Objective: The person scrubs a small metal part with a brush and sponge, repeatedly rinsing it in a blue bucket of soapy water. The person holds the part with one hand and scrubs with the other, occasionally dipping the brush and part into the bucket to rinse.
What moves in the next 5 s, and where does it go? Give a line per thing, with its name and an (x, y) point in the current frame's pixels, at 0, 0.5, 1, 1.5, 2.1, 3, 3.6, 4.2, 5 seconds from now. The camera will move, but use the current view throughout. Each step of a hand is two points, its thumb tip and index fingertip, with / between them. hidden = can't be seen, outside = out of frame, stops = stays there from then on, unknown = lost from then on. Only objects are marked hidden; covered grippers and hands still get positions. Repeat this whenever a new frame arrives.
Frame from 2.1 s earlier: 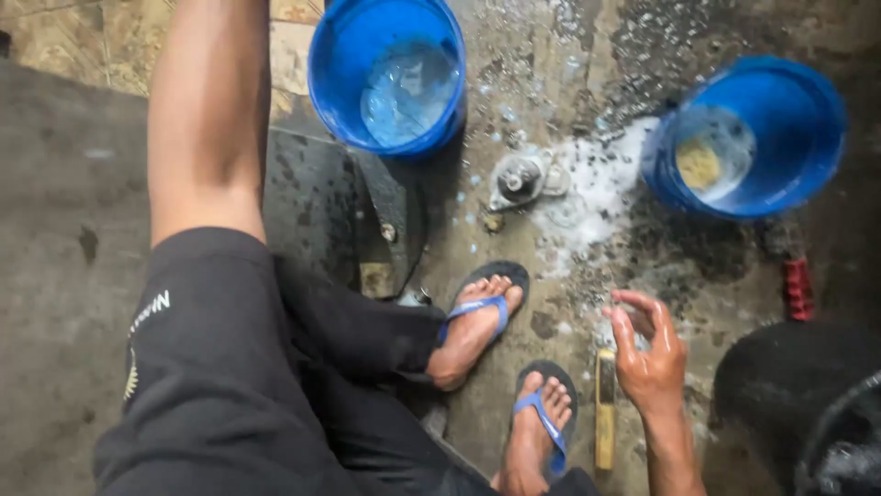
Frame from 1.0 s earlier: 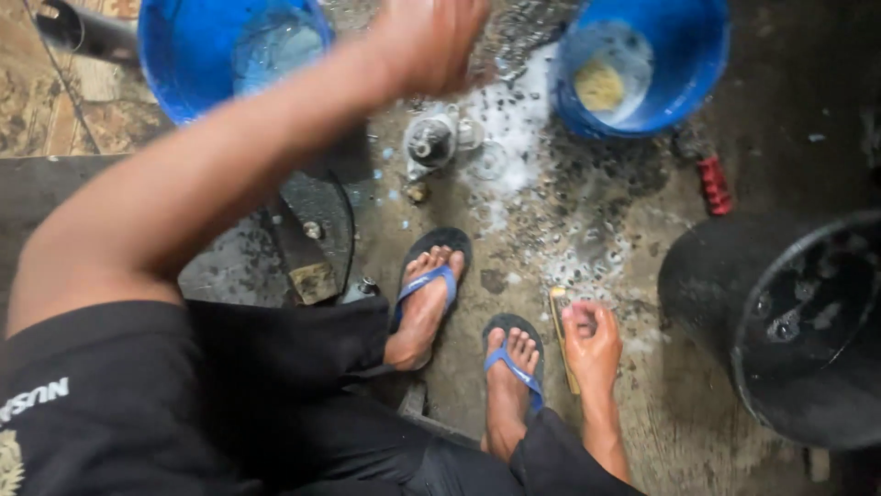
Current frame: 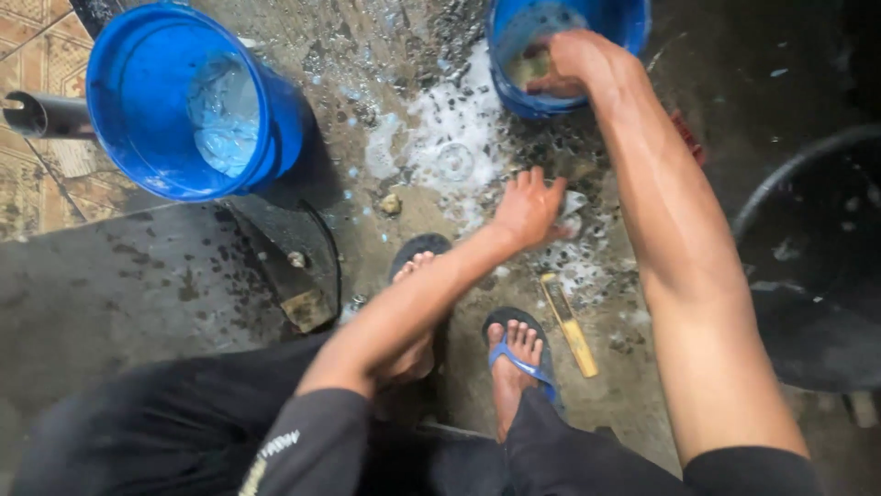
small metal part: (566, 214) (549, 197) (549, 197) (540, 199) (532, 200) stops
yellow sponge: (529, 66) (531, 47) (592, 187) (552, 187) (558, 174) (641, 214) (627, 216) (589, 204) (587, 214)
left hand: (565, 231)/(556, 185) (528, 159)/(523, 156) (504, 162)/(496, 145) (533, 187)/(545, 172) (515, 195)/(521, 181) (469, 192)/(492, 181) (469, 203)/(493, 193) (574, 211)/(571, 176) (582, 223)/(577, 188)
right hand: (531, 83)/(527, 46) (539, 58)/(544, 36) (595, 198)/(604, 167) (556, 200)/(567, 188) (545, 174)/(556, 189) (591, 199)/(623, 186) (574, 193)/(591, 205) (576, 213)/(596, 189) (618, 223)/(614, 218)

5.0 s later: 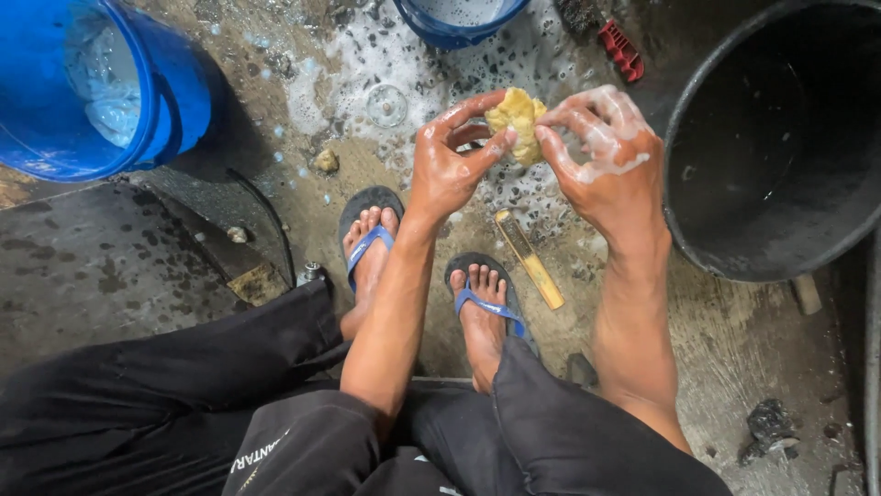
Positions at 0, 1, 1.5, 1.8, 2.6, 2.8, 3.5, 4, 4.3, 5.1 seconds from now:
yellow sponge: (519, 124) (523, 135) (518, 136) (521, 139) (515, 142) (507, 101) hidden hidden hidden hidden
wooden-handled scrub brush: (529, 259) (529, 259) (529, 259) (529, 259) (529, 259) (529, 259) (523, 251) (556, 121) (547, 24) (555, 65)
small blue bucket: (461, 18) (461, 18) (461, 18) (461, 18) (461, 18) (461, 18) (457, 15) (497, 24) (522, 33) (538, 32)
left hand: (512, 132)/(505, 96) (509, 132)/(500, 99) (507, 133)/(497, 100) (513, 137)/(504, 104) (508, 135)/(506, 102) (492, 95)/(479, 63) outside (459, 47)/outside (481, 89)/(454, 27) (509, 92)/(494, 35)
right hand: (549, 126)/(545, 121) (553, 130)/(553, 138) (545, 136)/(548, 137) (544, 132)/(547, 134) (537, 134)/(542, 140) (569, 135)/(568, 136) (532, 282)/(546, 267) (574, 185)/(578, 153) (580, 88)/(571, 58) (567, 98)/(560, 71)

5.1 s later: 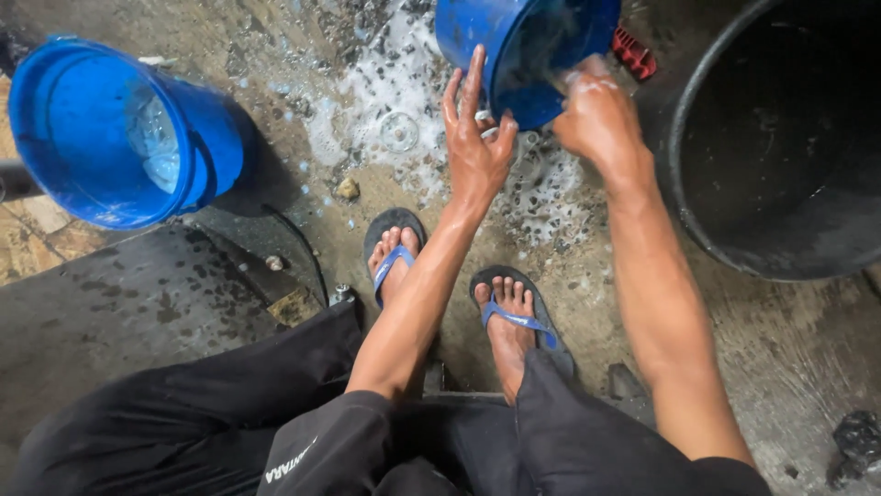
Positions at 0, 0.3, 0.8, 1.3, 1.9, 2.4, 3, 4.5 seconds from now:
small metal part: (490, 131) (490, 131) (490, 131) (490, 131) (490, 131) (490, 131) (498, 111) (524, 93)
wooden-handled scrub brush: (553, 76) (557, 72) (543, 68) (554, 74) (542, 77) (546, 113) (523, 126) (528, 171)
small blue bucket: (527, 50) (527, 48) (519, 38) (521, 40) (524, 38) (480, 16) stops
left hand: (504, 111)/(478, 61) (506, 111)/(478, 51) (501, 112)/(471, 48) (504, 111)/(479, 51) (501, 107)/(468, 44) (419, 64)/(406, 62) (466, 122)/(456, 104) (446, 97)/(444, 88)
right hand: (569, 107)/(560, 81) (581, 113)/(560, 83) (581, 107)/(554, 76) (580, 103)/(569, 80) (568, 109)/(552, 88) (564, 171)/(553, 144) (534, 180)/(535, 153) (536, 200)/(540, 172)

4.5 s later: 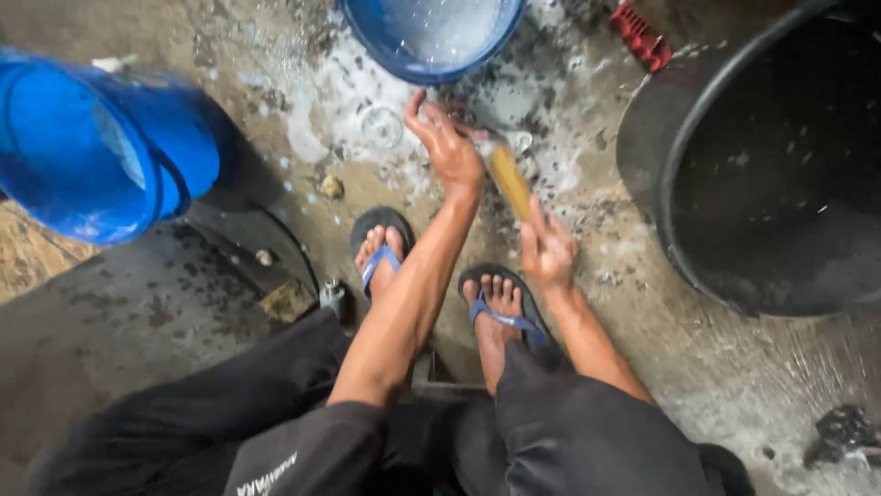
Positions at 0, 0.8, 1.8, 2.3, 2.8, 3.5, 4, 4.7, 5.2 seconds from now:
small metal part: (490, 141) (484, 150) (493, 151) (489, 154) (491, 153) (490, 150) (477, 151) (492, 143) (475, 175)
wooden-handled scrub brush: (512, 186) (505, 126) (518, 176) (506, 126) (520, 174) (517, 168) (495, 169) (516, 203) (508, 167)
left hand: (424, 106)/(424, 89) (440, 115)/(430, 101) (444, 120)/(423, 100) (440, 122)/(423, 102) (441, 113)/(426, 94) (439, 113)/(424, 96) (433, 121)/(424, 104) (481, 126)/(474, 133) (512, 160)/(483, 138)
right hand: (521, 214)/(527, 184) (520, 202)/(529, 169) (521, 213)/(530, 185) (523, 195)/(528, 167) (530, 204)/(533, 173) (527, 211)/(530, 184) (504, 230)/(517, 201) (518, 242)/(532, 216) unknown

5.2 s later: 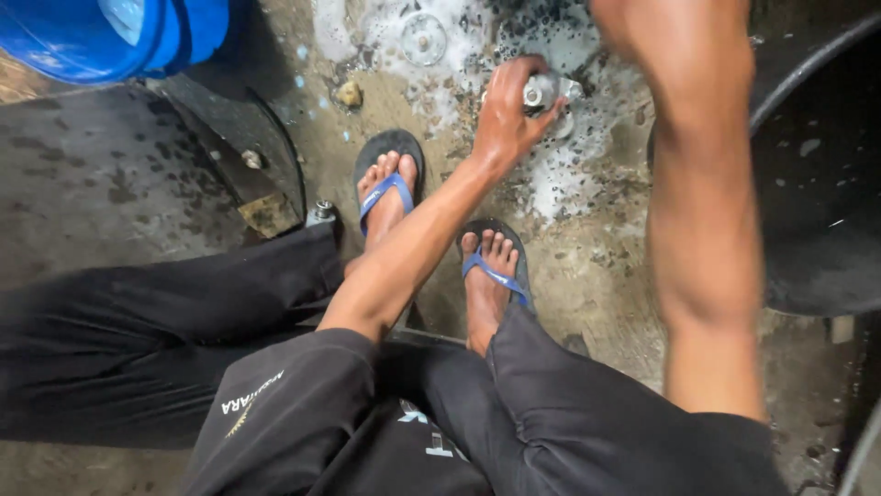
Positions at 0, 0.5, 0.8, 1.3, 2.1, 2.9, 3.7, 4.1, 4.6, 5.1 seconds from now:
small metal part: (542, 92) (561, 92) (570, 100) (560, 99) (551, 86) (558, 91) (550, 93) (564, 90) (560, 90) (570, 90)
wooden-handled scrub brush: (577, 93) outside (592, 152) (573, 115) (565, 92) (572, 109) (563, 98) (576, 138) (569, 87) (563, 152)
left hand: (567, 97)/(543, 65) (581, 109)/(585, 80) (564, 80)/(576, 66) (545, 92)/(560, 57) (547, 97)/(559, 60) (542, 98)/(555, 59) (548, 99)/(559, 61) (551, 91)/(563, 54) (555, 93)/(552, 34) (560, 88)/(563, 27)

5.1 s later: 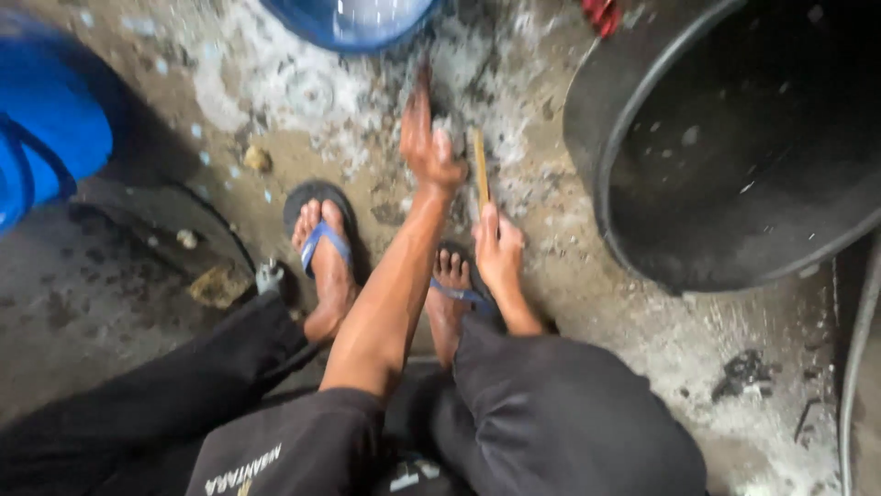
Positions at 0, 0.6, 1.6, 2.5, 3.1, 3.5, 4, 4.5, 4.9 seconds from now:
small metal part: (449, 132) (451, 125) (447, 131) (435, 136) (428, 125) (440, 128) (434, 113) (427, 116) (425, 102)
wooden-handled scrub brush: (480, 169) (483, 159) (474, 135) (492, 140) (502, 147) (506, 151) (461, 158) (458, 99) (466, 123)
left hand: (436, 135)/(424, 72) (435, 139)/(430, 81) (434, 135)/(424, 77) (434, 142)/(417, 84) (423, 171)/(421, 98) (454, 132)/(451, 86) (418, 91)/(404, 60) (425, 118)/(429, 91) (423, 112)/(414, 74)
right hand: (480, 201)/(489, 199) (493, 199)/(494, 177) (492, 174)/(494, 143) (499, 187)/(502, 153) outside/(385, 16) (498, 199)/(516, 170) (468, 185)/(469, 156) (485, 156)/(483, 119) (492, 169)/(492, 135)

